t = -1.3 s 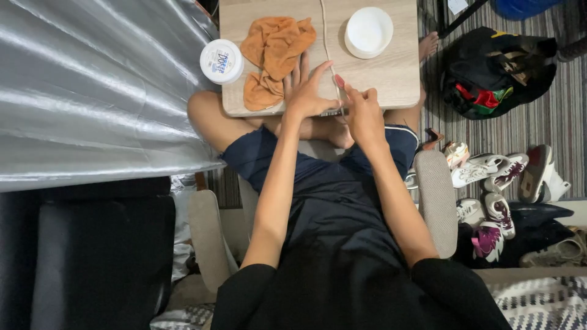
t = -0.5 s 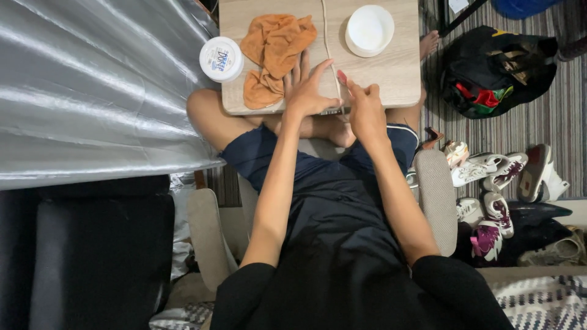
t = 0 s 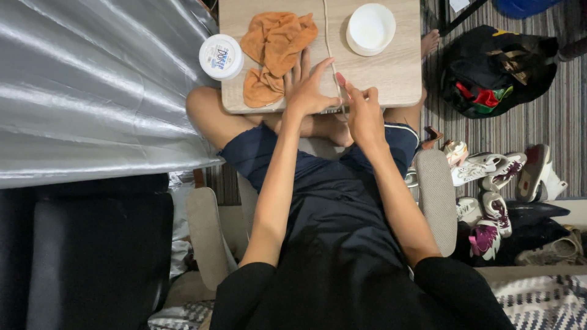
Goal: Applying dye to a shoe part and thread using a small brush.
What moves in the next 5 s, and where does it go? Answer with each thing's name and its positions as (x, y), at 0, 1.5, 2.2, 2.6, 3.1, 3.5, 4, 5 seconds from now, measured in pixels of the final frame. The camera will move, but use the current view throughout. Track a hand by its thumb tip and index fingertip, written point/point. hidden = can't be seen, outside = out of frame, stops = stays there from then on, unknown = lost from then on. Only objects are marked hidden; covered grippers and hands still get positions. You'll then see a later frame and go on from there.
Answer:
red toothbrush: (347, 91) (342, 82) (341, 81) (343, 91) (344, 83) (345, 88) (348, 91) (350, 90)
right hand: (354, 101)/(347, 84) (347, 95)/(344, 73) (347, 92)/(343, 73) (341, 105)/(343, 76) (349, 96)/(344, 75) (354, 102)/(345, 79) (352, 104)/(349, 84) (354, 96)/(348, 82)

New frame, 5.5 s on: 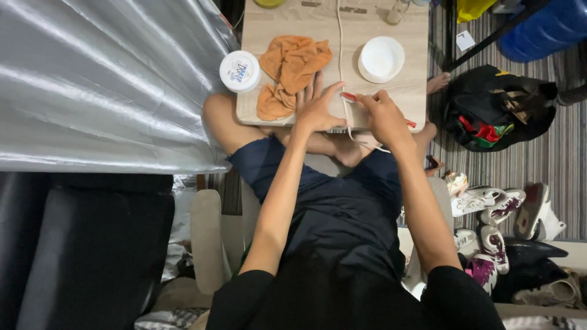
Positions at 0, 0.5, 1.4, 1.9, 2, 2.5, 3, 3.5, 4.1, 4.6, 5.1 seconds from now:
red toothbrush: (376, 109) (380, 104) (378, 102) (377, 99) (377, 100) (374, 98) (377, 95) (381, 103) (380, 103) (381, 97) (381, 98)
right hand: (369, 108)/(356, 99) (369, 105)/(358, 96) (372, 108)/(353, 98) (371, 104)/(354, 95) (369, 105)/(353, 100) (368, 101)/(350, 95) (370, 97)/(353, 90) stops

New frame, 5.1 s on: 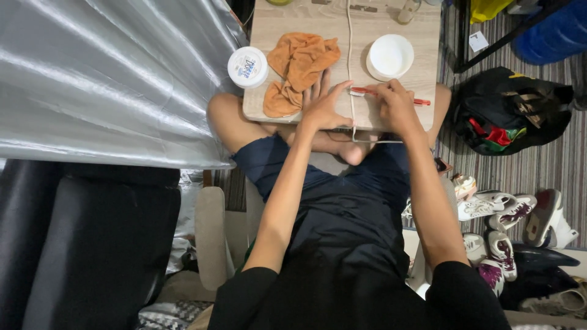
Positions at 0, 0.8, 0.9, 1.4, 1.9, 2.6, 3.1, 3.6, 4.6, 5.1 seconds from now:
right hand: (383, 97)/(368, 96) (380, 97)/(366, 96) (379, 97)/(363, 97) (380, 97)/(364, 92) (382, 100)/(364, 98) (382, 99)/(367, 100) (374, 94)/(368, 95) (379, 101)/(367, 102) (381, 108)/(370, 109) (382, 103)/(371, 106)

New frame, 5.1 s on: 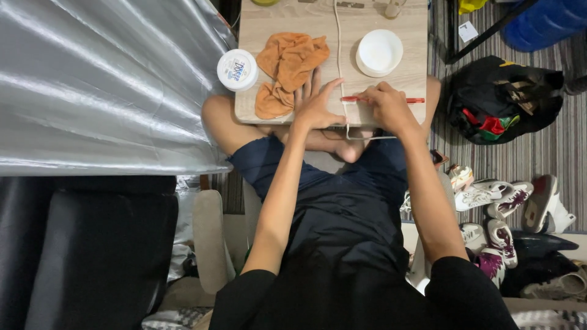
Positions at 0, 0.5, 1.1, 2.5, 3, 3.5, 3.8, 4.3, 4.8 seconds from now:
red toothbrush: (382, 100) (384, 102) (382, 103) (377, 103) (380, 107) (378, 108) (377, 106) stops

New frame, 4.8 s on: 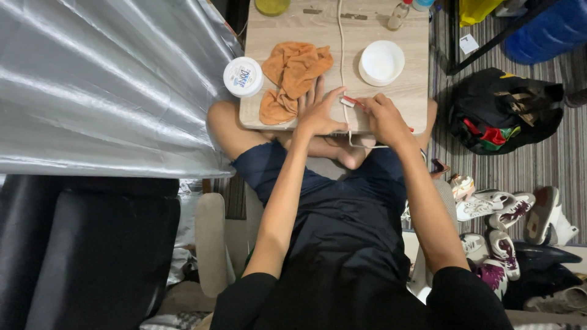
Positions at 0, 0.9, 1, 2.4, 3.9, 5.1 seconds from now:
right hand: (368, 108)/(358, 103) (359, 116)/(350, 103) (357, 116)/(348, 105) (356, 109)/(352, 103) (362, 108)/(358, 106) (362, 116)/(358, 116)

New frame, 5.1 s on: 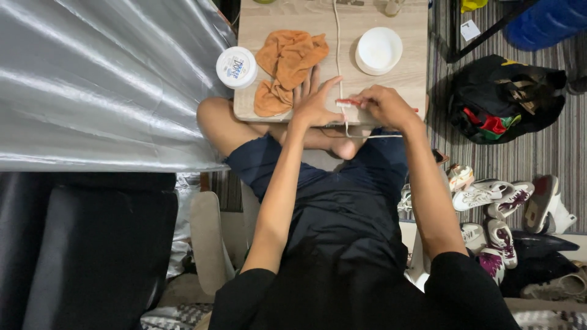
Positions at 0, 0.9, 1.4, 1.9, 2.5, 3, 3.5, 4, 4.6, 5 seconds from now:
red toothbrush: (375, 105) (375, 98) (378, 110) (375, 99) (376, 98) (377, 110) (375, 93) (379, 108) (380, 100) (378, 96)
right hand: (360, 105)/(356, 106) (364, 97)/(359, 97) (364, 109)/(356, 109) (363, 98)/(352, 91) (368, 100)/(354, 92) (370, 112)/(362, 112) (370, 94)/(354, 84) (372, 113)/(359, 112) (376, 103)/(360, 99) (368, 98)/(356, 94)

